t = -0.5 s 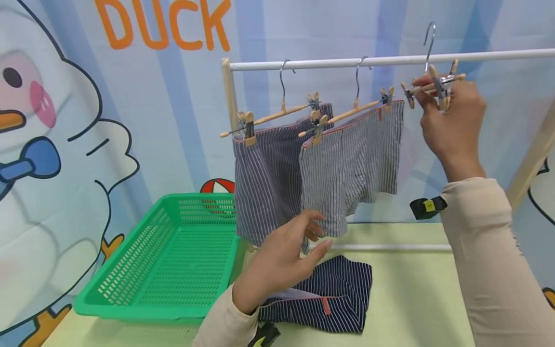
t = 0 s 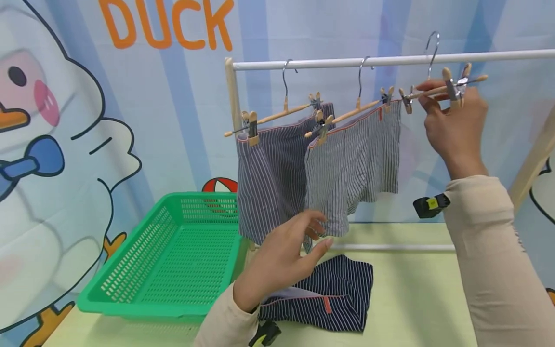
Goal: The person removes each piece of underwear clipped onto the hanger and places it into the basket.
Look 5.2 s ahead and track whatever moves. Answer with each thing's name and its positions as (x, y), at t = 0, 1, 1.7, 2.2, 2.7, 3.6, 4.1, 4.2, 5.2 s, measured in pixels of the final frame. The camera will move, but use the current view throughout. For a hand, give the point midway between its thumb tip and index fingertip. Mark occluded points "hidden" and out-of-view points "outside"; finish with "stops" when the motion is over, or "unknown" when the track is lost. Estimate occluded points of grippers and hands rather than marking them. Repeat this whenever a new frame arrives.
wooden clip hanger: (434, 91) (434, 109) (430, 112) (424, 113) stops
left hand: (324, 226) (325, 226) (324, 228) (324, 228) (326, 230) (325, 230) (324, 235) (324, 236) (326, 259)
right hand: (410, 95) (410, 110) (408, 111) (404, 113) (417, 133) (380, 182) (367, 188) (366, 188) (361, 189)

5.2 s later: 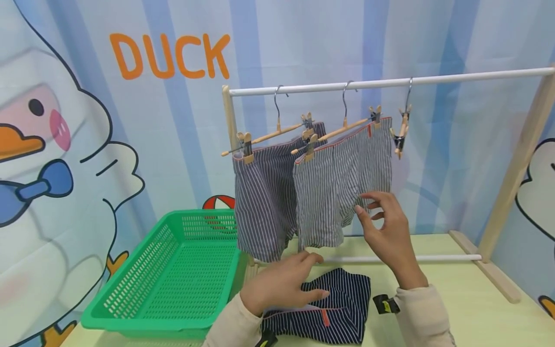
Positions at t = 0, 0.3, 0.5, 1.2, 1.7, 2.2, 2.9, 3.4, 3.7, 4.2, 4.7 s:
navy striped underwear: (328, 307) (328, 307) (328, 307) (323, 305) (323, 305) (321, 307) (319, 300) (307, 297) (302, 297) (291, 276) (280, 265)
left hand: (322, 269) (321, 280) (320, 288) (317, 294) (315, 297) (312, 301) (312, 281) (304, 274) (301, 262) (284, 249) (271, 243)

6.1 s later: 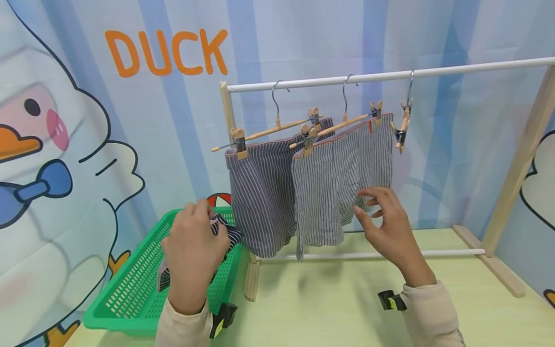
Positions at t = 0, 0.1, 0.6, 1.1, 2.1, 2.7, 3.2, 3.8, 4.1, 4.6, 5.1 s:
navy striped underwear: (215, 244) (213, 246) (181, 292) stops
left hand: (218, 220) (215, 220) (204, 227) (210, 223) (244, 219) (265, 194) (281, 167) (299, 142) (311, 137) (311, 131) (314, 136)

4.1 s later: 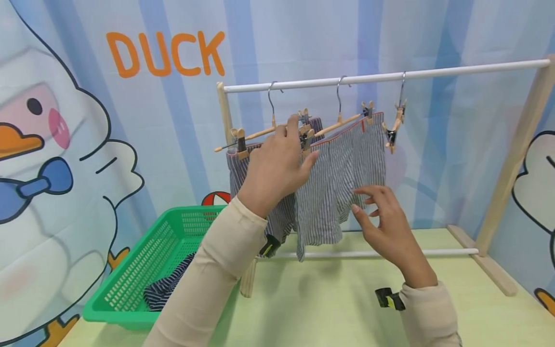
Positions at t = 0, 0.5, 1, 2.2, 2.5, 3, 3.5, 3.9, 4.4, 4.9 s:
wooden clip hanger: (336, 124) (337, 125) (338, 125) (339, 123) (335, 135) (331, 166) (335, 194) (334, 211) (335, 220) (330, 217)
light gray striped underwear: (337, 176) (337, 179) (336, 179) (343, 179) (338, 190) (330, 217) (329, 239) (326, 254) stops
left hand: (304, 137) (305, 131) (308, 136) (305, 141) (301, 151) (292, 177) (289, 204) (287, 216) (285, 220) (277, 216)
right hand: (348, 198) (350, 197) (355, 194) (357, 192) (360, 193) (371, 191) (390, 186) (389, 191) (375, 202) (379, 204)

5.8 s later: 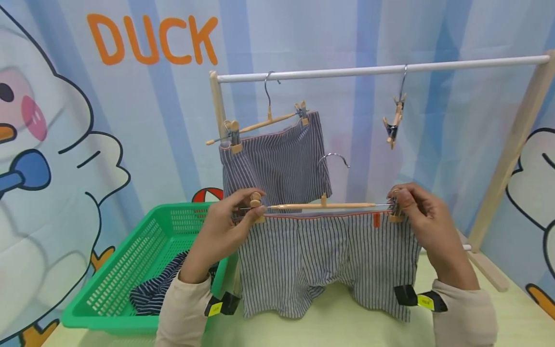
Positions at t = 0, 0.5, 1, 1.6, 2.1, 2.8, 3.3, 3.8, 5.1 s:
light gray striped underwear: (326, 257) (326, 257) (325, 257) (326, 257) (326, 258) (291, 283) (293, 283) (293, 284) (295, 288)

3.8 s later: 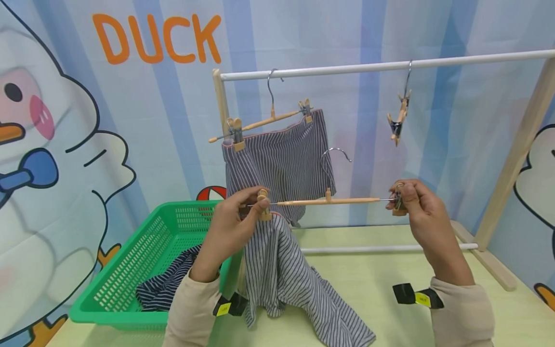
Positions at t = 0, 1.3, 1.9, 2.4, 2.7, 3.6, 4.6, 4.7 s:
light gray striped underwear: (297, 281) (299, 285) (300, 286) (298, 288) (300, 298) stops
right hand: (386, 187) (387, 188) (387, 187) (387, 186) (388, 186) (387, 185) (362, 183) (350, 187)

